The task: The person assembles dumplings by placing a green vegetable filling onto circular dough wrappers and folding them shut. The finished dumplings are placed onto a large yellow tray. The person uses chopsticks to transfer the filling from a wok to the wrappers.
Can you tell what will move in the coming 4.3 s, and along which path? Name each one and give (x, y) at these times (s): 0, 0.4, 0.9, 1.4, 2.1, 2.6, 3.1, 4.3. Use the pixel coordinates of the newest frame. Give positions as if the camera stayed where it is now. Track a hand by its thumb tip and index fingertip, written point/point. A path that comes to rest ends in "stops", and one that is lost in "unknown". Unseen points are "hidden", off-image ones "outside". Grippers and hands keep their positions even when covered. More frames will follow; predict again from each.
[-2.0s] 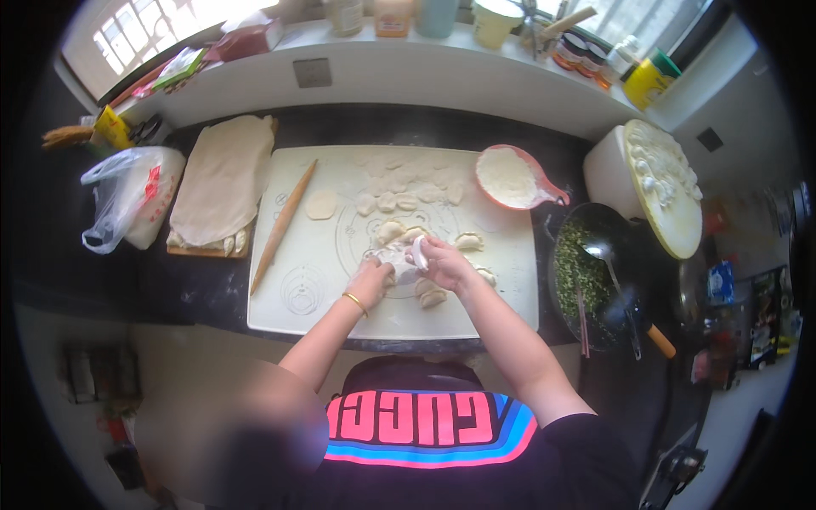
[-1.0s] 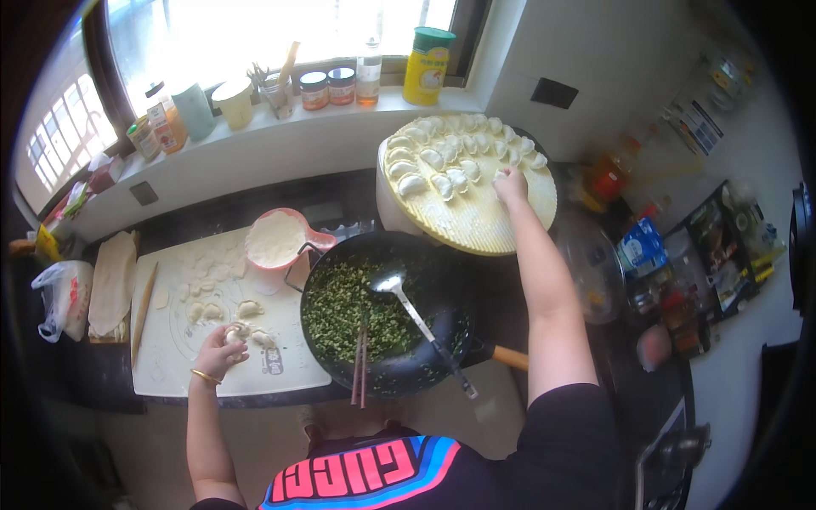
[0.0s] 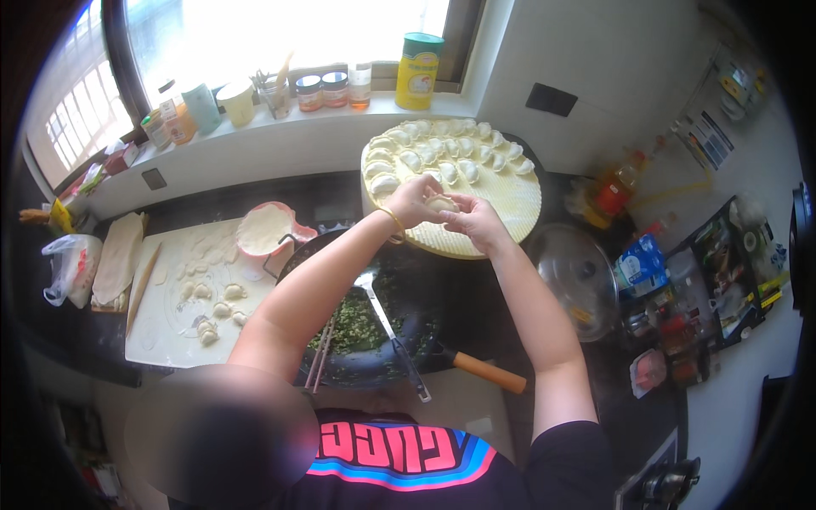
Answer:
folded dumpling: (441, 204) (497, 191) (488, 174) hidden hidden hidden hidden (484, 172)
folded dumpling: (205, 328) (205, 328) (205, 328) (205, 328) (220, 329) (220, 327) (210, 312) (386, 215)
folded dumpling: (240, 319) (240, 319) (240, 319) (240, 319) (258, 322) (235, 323) (251, 309) (509, 221)
left hand: (443, 218)/(439, 192) (413, 209)/(401, 190) (392, 224)/(371, 210) (344, 253)/(338, 228) (222, 335)/(226, 322) (221, 332)/(226, 322) (216, 320)/(216, 310) (378, 219)/(390, 211)
right hand: (441, 211)/(438, 196) (483, 185)/(491, 182) (482, 170)/(491, 168) (450, 169)/(454, 159) (256, 330)/(258, 314) (241, 329)/(239, 316) (250, 318)/(249, 306) (499, 211)/(504, 207)

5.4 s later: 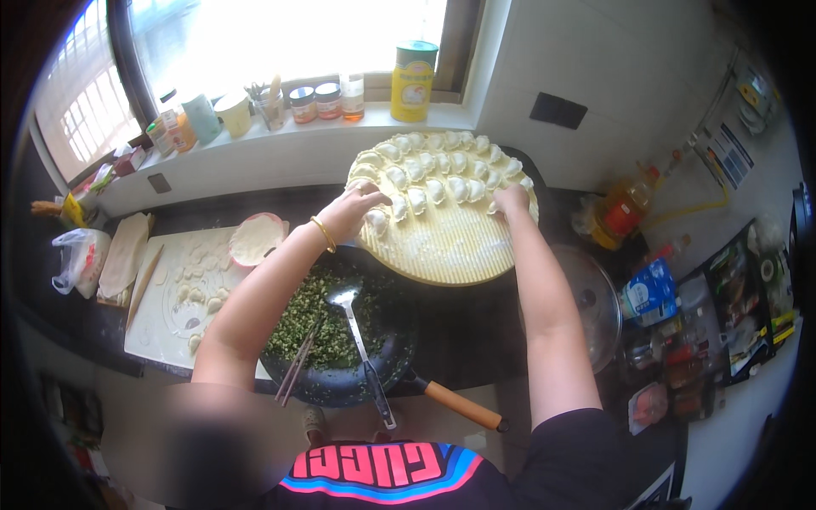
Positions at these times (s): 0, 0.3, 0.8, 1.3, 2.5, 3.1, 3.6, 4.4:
folded dumpling: (195, 343) (195, 343) (204, 342) (212, 341) (193, 310) (346, 274) (414, 241) (396, 247)
folded dumpling: (214, 305) (214, 305) (214, 305) (218, 304) (234, 309) (518, 254) (513, 215) (514, 205)
left hand: (361, 217)/(390, 204) (341, 227)/(365, 207) (204, 310)/(205, 295) (216, 345)/(218, 340) (198, 321)/(205, 310) (349, 283)/(365, 276) (402, 245)/(407, 251) (388, 241)/(418, 228)
right hand: (495, 194)/(501, 193) (494, 191)/(500, 186) (379, 233)/(382, 222) (223, 309)/(219, 297) (228, 310)/(236, 306) (512, 238)/(521, 234) (515, 206)/(520, 208) (519, 190)/(528, 187)

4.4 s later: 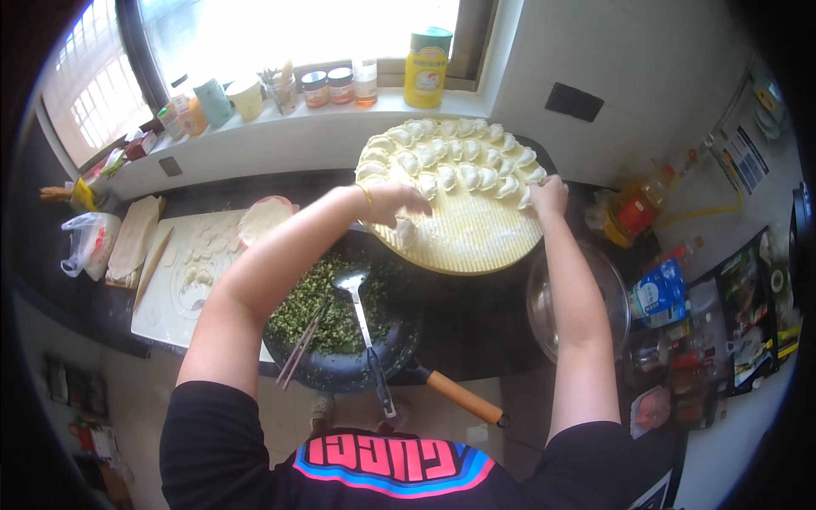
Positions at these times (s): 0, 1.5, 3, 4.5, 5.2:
folded dumpling: (204, 278) (213, 273) (213, 287) (425, 226) (422, 225)
folded dumpling: hidden (221, 276) (236, 286) (451, 207) (445, 212)
left hand: (398, 226)/(429, 215) (223, 284)/(228, 279) (220, 291)/(228, 284) (409, 223)/(421, 207) (284, 265)/(284, 244)
right hand: (534, 181)/(542, 179) (234, 292)/(231, 270) (245, 284)/(251, 278) (444, 206)/(459, 193) (451, 188)/(465, 173)

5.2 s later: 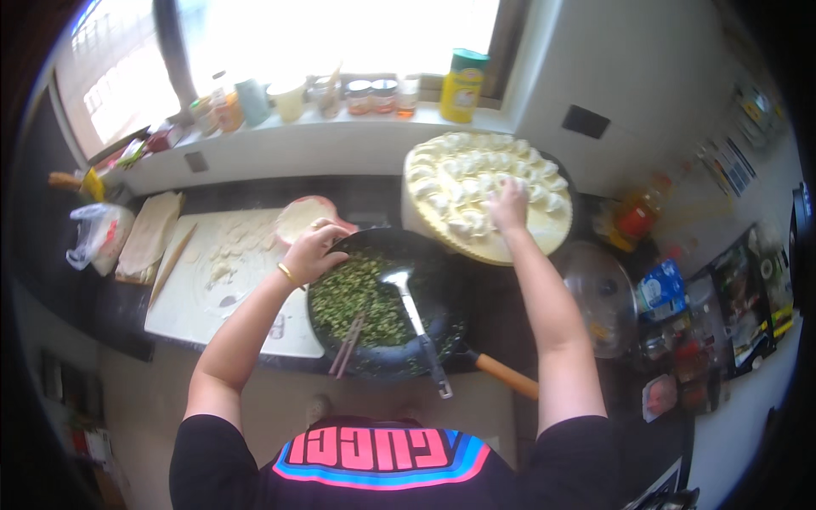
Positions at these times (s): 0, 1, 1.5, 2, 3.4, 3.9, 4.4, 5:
folded dumpling: (221, 270) (218, 283) (237, 280) (253, 282) (510, 182) (502, 181) (554, 204) (541, 196)
left hand: (345, 257)/(346, 236) (232, 299)/(228, 280) (237, 301)/(238, 287) (279, 311)/(278, 287) (472, 241)/(462, 211) (462, 239)/(453, 208) (450, 251)/(439, 221) (414, 269)/(400, 235)
right hand: (491, 194)/(503, 181) (236, 300)/(233, 278) (250, 291)/(251, 284) (259, 275)/(265, 278) (505, 181)/(512, 172) (498, 176)/(498, 174) (549, 200)/(558, 200) (534, 191)/(546, 181)

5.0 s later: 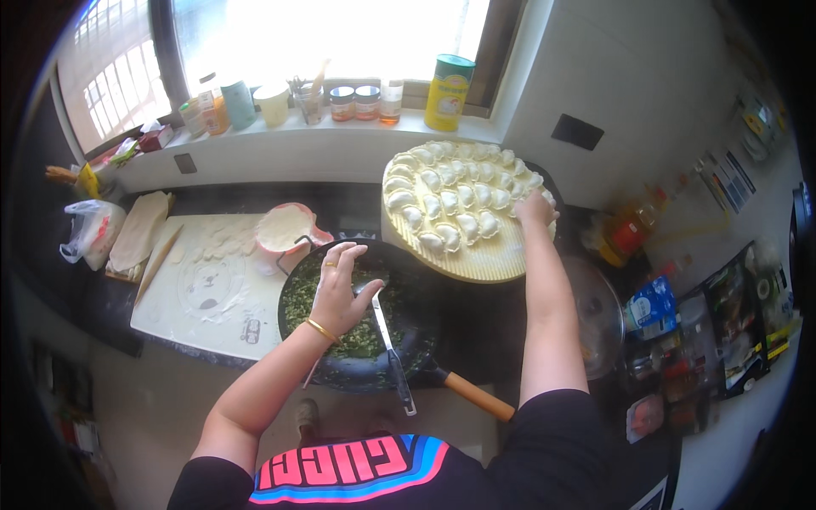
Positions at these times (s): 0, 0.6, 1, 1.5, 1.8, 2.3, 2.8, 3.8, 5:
round dough wrapper: (175, 254) (175, 254) (175, 254) (175, 254) (176, 251) (171, 265) (162, 291) (165, 305) (173, 312)
left hand: (376, 283)/(362, 248) (275, 315)/(260, 296) (209, 306)/(196, 291) (198, 271)/(193, 252) (191, 258)/(193, 245) (187, 269)/(188, 260) (181, 288)/(182, 288) (185, 306)/(193, 307) (200, 309)/(209, 313)
right hand: (517, 202)/(532, 192) (431, 220)/(442, 199) (287, 322)/(282, 301) (223, 352)/(227, 335) (218, 337)/(225, 327) (199, 313)/(205, 307) (191, 301)/(199, 295) (196, 306)/(199, 305) (207, 309)/(212, 306)

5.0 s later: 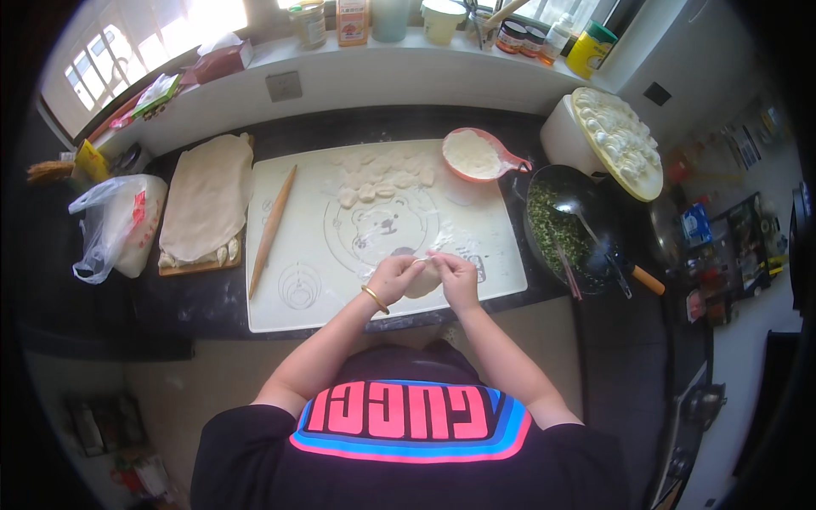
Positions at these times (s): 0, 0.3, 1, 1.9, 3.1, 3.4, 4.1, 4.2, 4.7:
round dough wrapper: (422, 278) (453, 281) (577, 262) (549, 243) (543, 233) (541, 224) (578, 215) (578, 216) (561, 219)
pair of brown chopsticks: (567, 269) (567, 269) (567, 269) (607, 254) (567, 252) (574, 249) (611, 245) (619, 234) (606, 238)
left hand: (422, 264)/(425, 266) (451, 265)/(452, 270) (541, 246)/(542, 243) (501, 236)/(521, 227) (489, 221)/(519, 220) (490, 211)/(519, 210) (534, 197)/(559, 200) (535, 198)/(559, 202) (512, 200)/(540, 203)
right hand: (430, 260)/(429, 256) (464, 261)/(460, 259) (551, 241)/(547, 239) (608, 248)/(602, 247) (586, 249)/(579, 252) (597, 248)/(588, 252) (611, 273)/(617, 264) (627, 256)/(628, 249) (626, 238)/(617, 241)

